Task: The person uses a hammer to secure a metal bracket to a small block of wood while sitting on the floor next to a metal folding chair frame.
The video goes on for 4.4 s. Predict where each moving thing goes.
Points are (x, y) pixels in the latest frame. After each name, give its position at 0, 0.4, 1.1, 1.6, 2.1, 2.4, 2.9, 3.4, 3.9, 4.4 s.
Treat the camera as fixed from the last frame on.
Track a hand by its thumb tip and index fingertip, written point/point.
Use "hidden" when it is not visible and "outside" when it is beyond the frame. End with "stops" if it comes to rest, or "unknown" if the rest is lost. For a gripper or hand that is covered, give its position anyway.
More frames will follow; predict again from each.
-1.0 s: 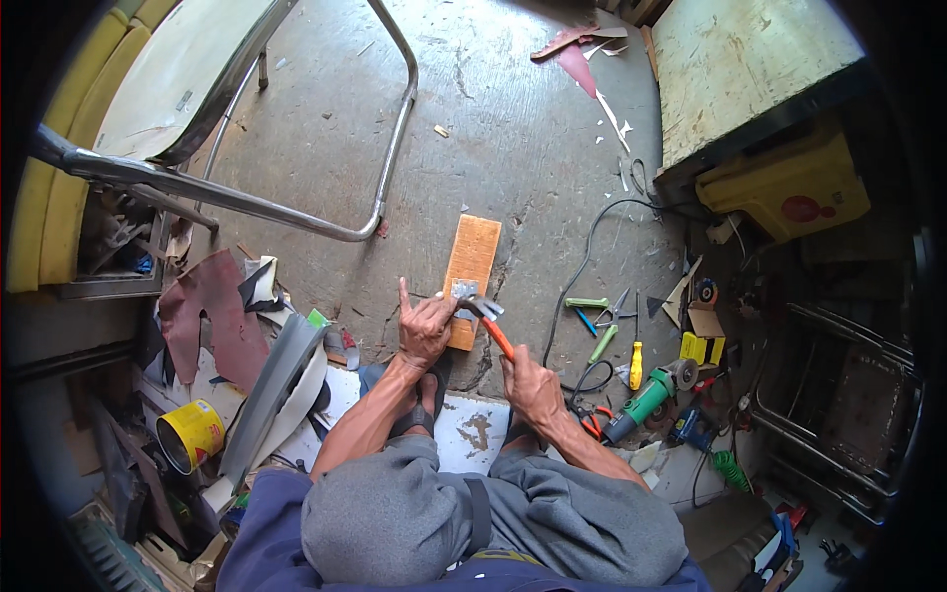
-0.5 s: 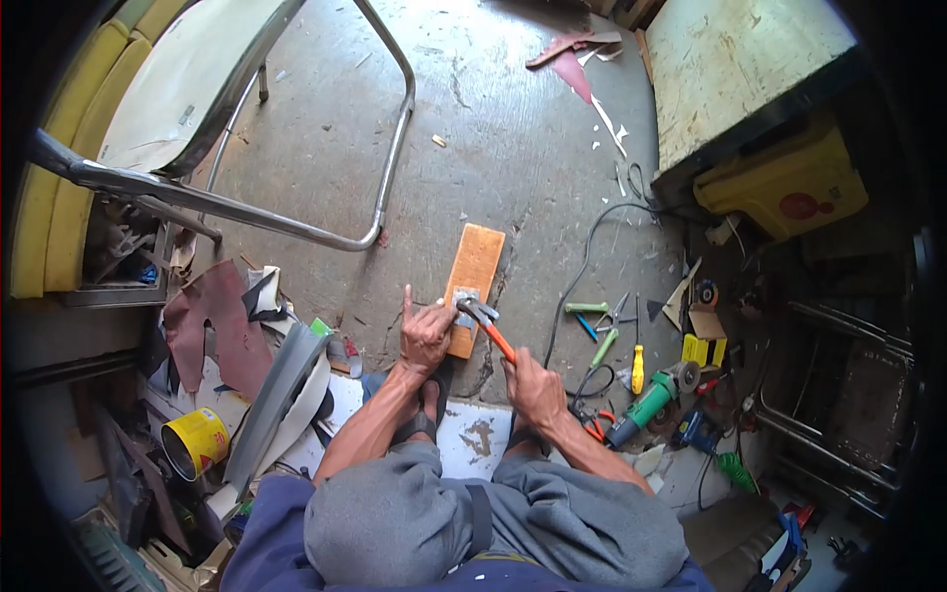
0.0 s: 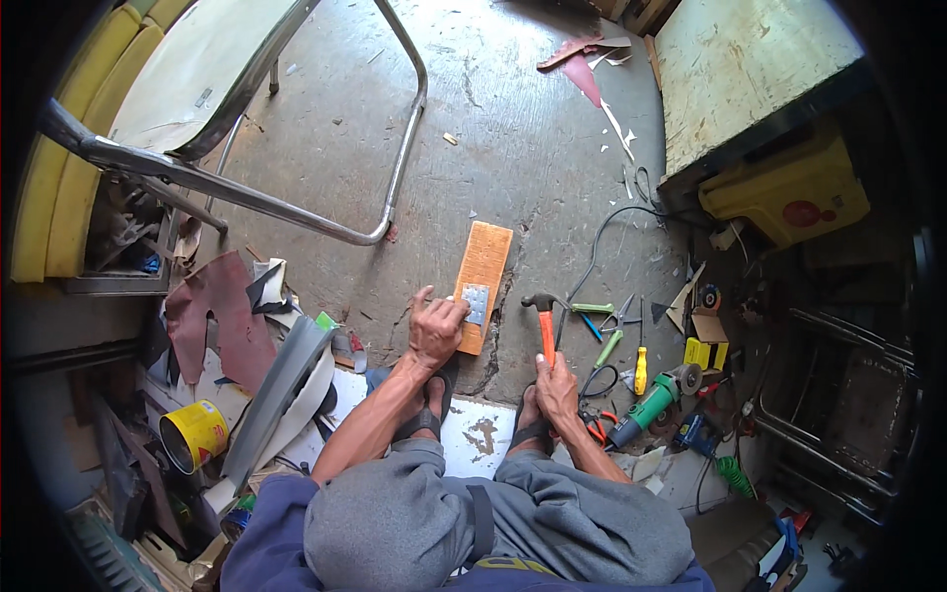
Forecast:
wood block with metal plate: (481, 284) (474, 285) (476, 289) (476, 289) (476, 289) (476, 289) (476, 289) (476, 289) (479, 282) (542, 228)
metal folding chair: (226, 104) (226, 104) (226, 104) (226, 104) (226, 104) (222, 56) (279, 31) outside stops
bunch of gray and white strips: (284, 397) (284, 397) (284, 397) (284, 397) (284, 397) (284, 397) (284, 397) (284, 397) (252, 396) (217, 371)
left hand: (463, 314)/(464, 308) (474, 307)/(468, 308) (470, 309)/(470, 310) (504, 343)/(509, 348) (247, 242)/(251, 226) (239, 192)/(249, 178) (415, 131)/(409, 121) (458, 262)/(456, 229) (283, 352)/(251, 333) (259, 308)/(234, 290)
right hand: (538, 356)/(546, 363) (539, 354)/(547, 362) (550, 352)/(563, 340) (525, 357)/(522, 346) (612, 334)/(623, 319) (580, 339)/(584, 327) (554, 334)/(555, 324) (510, 346)/(524, 318) (480, 348)/(501, 305) (541, 292)/(561, 267)

